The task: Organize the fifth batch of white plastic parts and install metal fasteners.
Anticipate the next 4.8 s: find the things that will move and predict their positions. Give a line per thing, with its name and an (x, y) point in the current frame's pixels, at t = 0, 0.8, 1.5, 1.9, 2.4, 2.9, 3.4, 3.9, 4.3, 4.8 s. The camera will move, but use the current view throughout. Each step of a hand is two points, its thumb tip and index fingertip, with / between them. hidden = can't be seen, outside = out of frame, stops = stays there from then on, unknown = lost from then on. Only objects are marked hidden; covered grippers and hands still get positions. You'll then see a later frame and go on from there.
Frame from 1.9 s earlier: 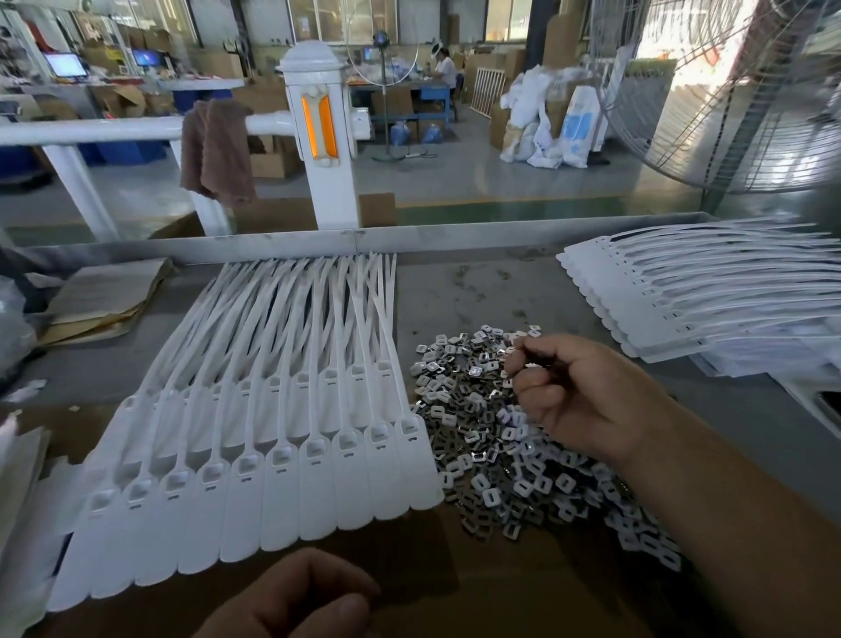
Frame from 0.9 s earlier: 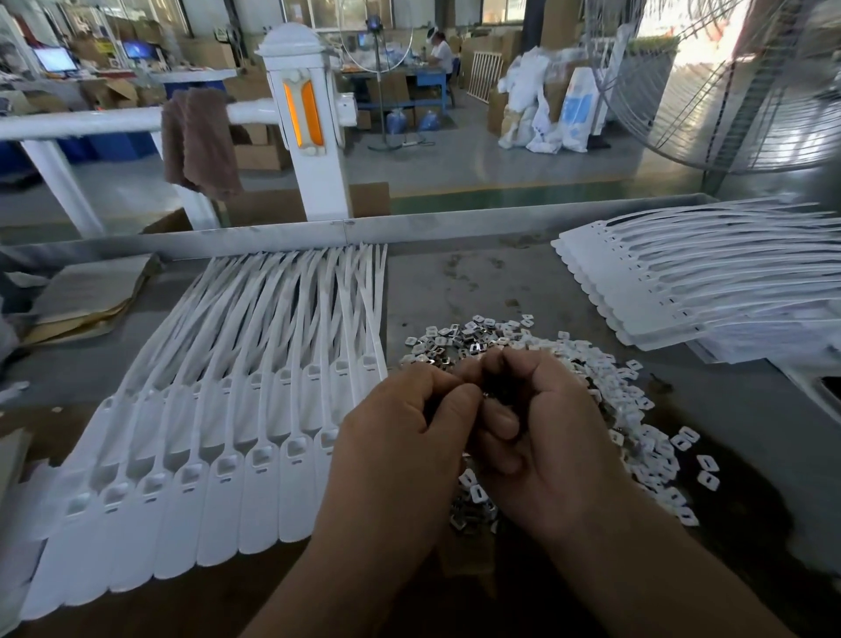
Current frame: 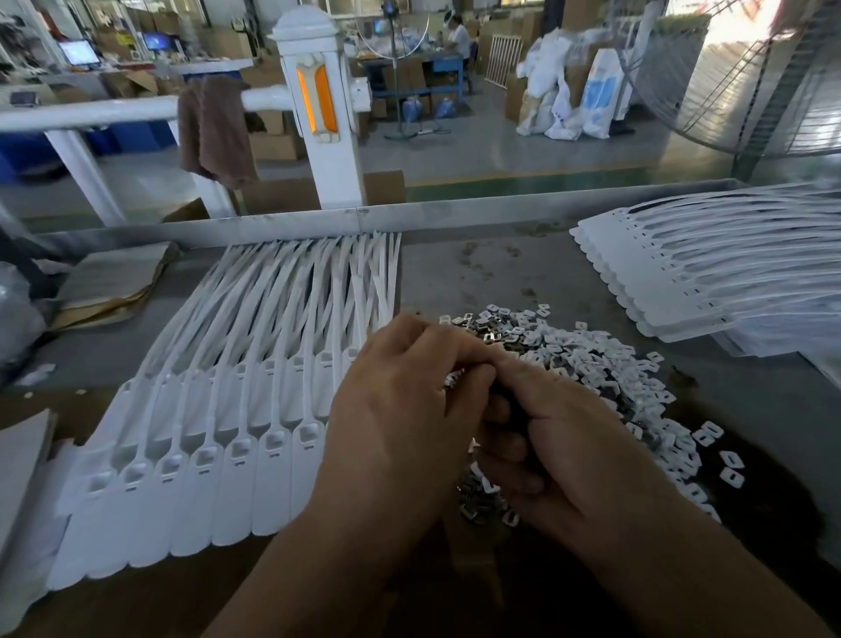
handful of small metal fasteners: hidden hidden hidden hidden hidden (508, 421) (497, 418) (499, 426) (497, 436) hidden
small square metal fastener: hidden (439, 380) (359, 397) (373, 402) (388, 407) (402, 412) stops
left hand: (484, 364)/(493, 357) (435, 389)/(442, 374) (376, 412)/(362, 412) (404, 406)/(396, 403) (411, 405)/(405, 401) (386, 398)/(392, 379) (455, 392)/(454, 365) (479, 409)/(479, 409) (456, 386)/(467, 397) (453, 381)/(465, 373)
right hand: (479, 355)/(464, 378) (443, 383)/(448, 418) (481, 358)/(468, 384) (487, 353)/(470, 381) (490, 354)/(474, 380) (504, 348)/(465, 359) (524, 316)/(435, 348) (516, 323)/(415, 355) (485, 348)/(412, 367) (456, 371)/(454, 410)

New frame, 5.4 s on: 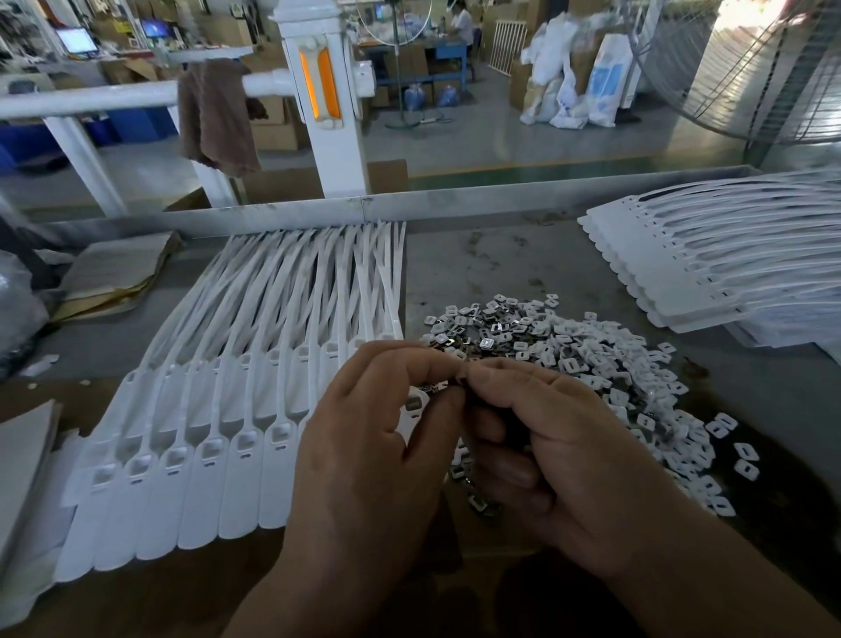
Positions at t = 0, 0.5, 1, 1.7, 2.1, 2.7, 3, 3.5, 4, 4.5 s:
handful of small metal fasteners: hidden hidden hidden hidden (511, 415) (505, 419) (520, 464) hidden hidden hidden
small square metal fastener: (456, 380) (431, 388) (365, 411) (379, 411) stops
small square metal fastener: hidden hidden hidden hidden hidden hidden hidden (438, 407) (365, 402) (345, 414)
left hand: (462, 388)/(470, 371) (442, 391)/(439, 379) (380, 412)/(374, 403) (374, 421)/(373, 399) (419, 392)/(407, 364) (480, 419)/(476, 423) (456, 395)/(452, 412) (457, 416)/(452, 397) (377, 417)/(367, 405) (359, 416)/(354, 403)
right hand: (472, 377)/(472, 406) (466, 380)/(449, 406) (494, 359)/(472, 380) (501, 351)/(483, 371) (528, 315)/(456, 351) (548, 305)/(431, 351) (456, 374)/(447, 418) (448, 393)/(451, 425) (470, 380)/(451, 412) (486, 361)/(470, 392)

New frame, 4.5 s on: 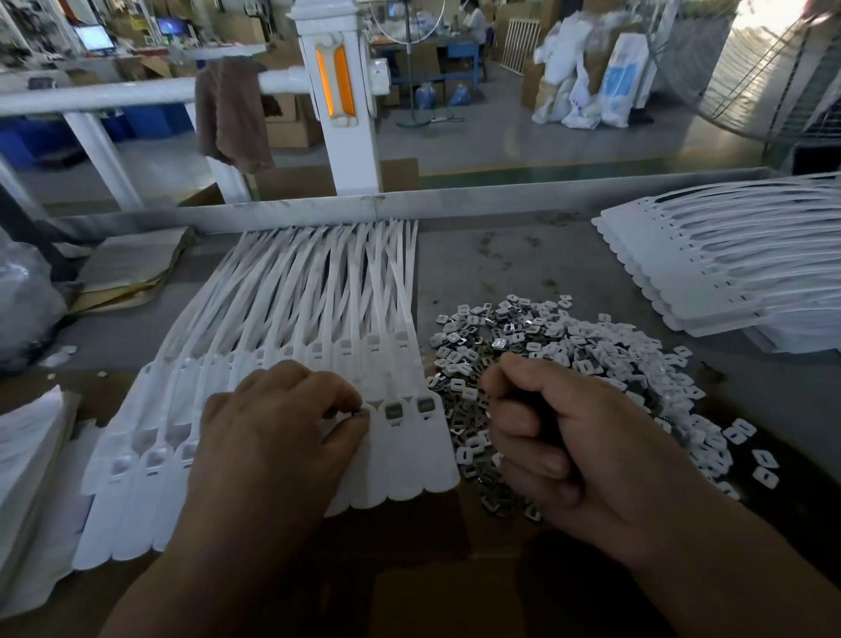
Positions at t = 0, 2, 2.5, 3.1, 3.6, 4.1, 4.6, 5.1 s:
small square metal fastener: hidden hidden hidden hidden (432, 424) (303, 422) (324, 420) (328, 423)

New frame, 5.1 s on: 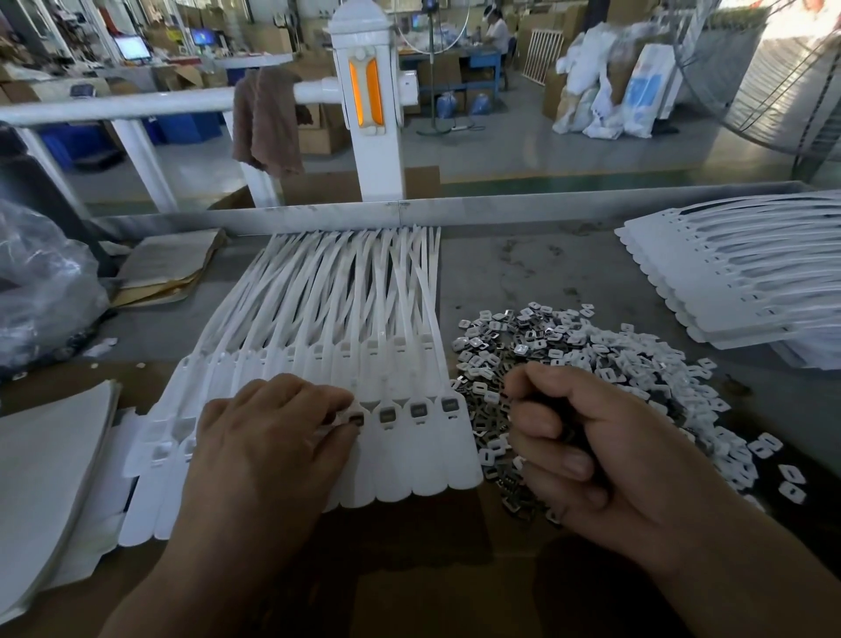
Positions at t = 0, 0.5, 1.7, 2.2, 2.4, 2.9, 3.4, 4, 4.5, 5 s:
small square metal fastener: hidden hidden hidden hidden hidden (465, 422) (455, 438) (357, 451) (363, 462) hidden
left hand: (347, 437)/(348, 411) (549, 482)/(516, 390) (496, 433)/(481, 441) (475, 391)/(483, 405) (485, 407)/(475, 409) (464, 430)/(465, 416) (469, 458)/(466, 434) (314, 445)/(319, 425) (368, 484)/(355, 460) (373, 513)/(370, 504)
right hand: (523, 372)/(501, 390) (529, 345)/(453, 373) unknown

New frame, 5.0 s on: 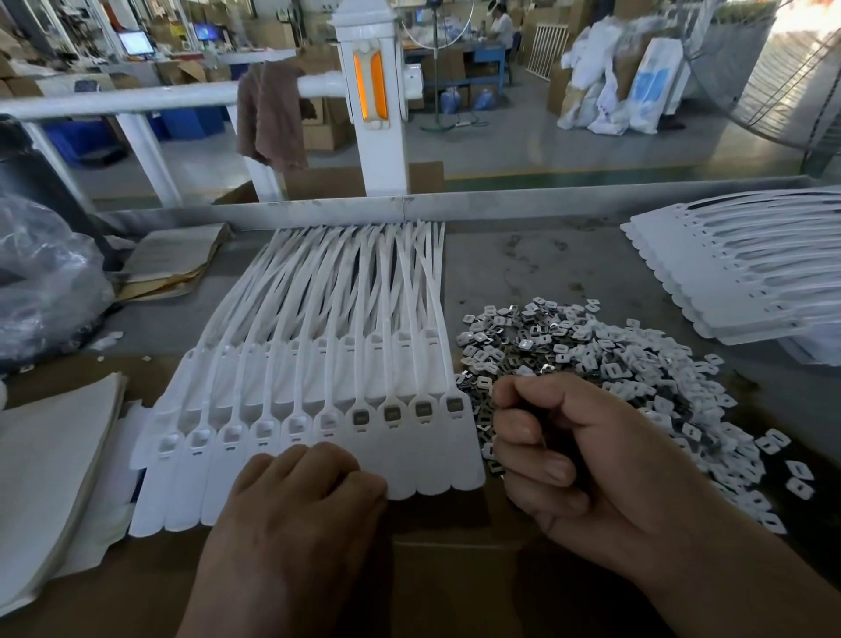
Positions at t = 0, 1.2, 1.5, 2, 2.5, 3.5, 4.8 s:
small square metal fastener: hidden (311, 402) (319, 409) (328, 416) (330, 421) hidden hidden
left hand: (378, 507)/(375, 498) (313, 406)/(313, 394) (327, 416)/(333, 413) (326, 422)/(339, 413) (330, 430)/(329, 419) (491, 431)/(491, 395) (463, 434)/(449, 448)
right hand: (510, 392)/(495, 402) (510, 395)/(491, 403) (503, 397)/(489, 406) (510, 393)/(494, 406) (517, 388)/(500, 395) (581, 314)/(450, 358) (466, 418)/(453, 476)

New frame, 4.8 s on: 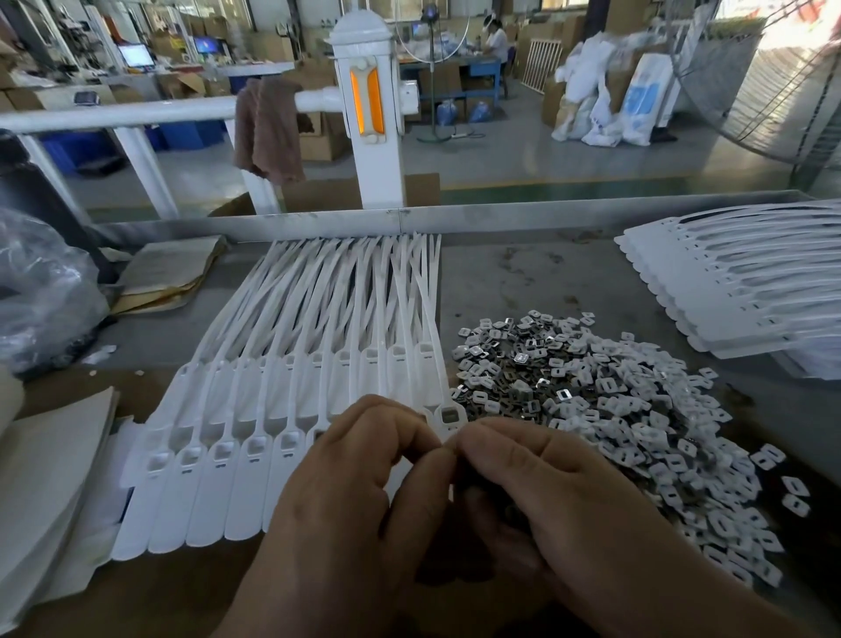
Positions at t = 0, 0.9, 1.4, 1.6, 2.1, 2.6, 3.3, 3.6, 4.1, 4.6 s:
handful of small metal fasteners: hidden hidden hidden hidden (488, 454) (488, 476) hidden hidden hidden hidden
small square metal fastener: hidden (270, 441) (290, 438) stops
small square metal fastener: hidden hidden hidden hidden hidden hidden (460, 447) (455, 454) (246, 448) (256, 442)
left hand: (459, 453)/(445, 467) (277, 460)/(277, 442) (298, 454)/(302, 435) (292, 452)/(295, 421) (395, 430)/(391, 393) (478, 456)/(486, 444) (463, 455)/(470, 431) (467, 470)/(473, 444) (255, 471)/(254, 456) (259, 458)/(259, 448)
right hand: (462, 436)/(449, 496) (495, 408)/(467, 448) (509, 404)/(480, 436) (513, 400)/(486, 425) (566, 337)/(450, 375) (546, 344)/(442, 383) (462, 439)/(458, 469) (467, 448)/(444, 464) (508, 411)/(487, 432) (510, 407)/(492, 425)

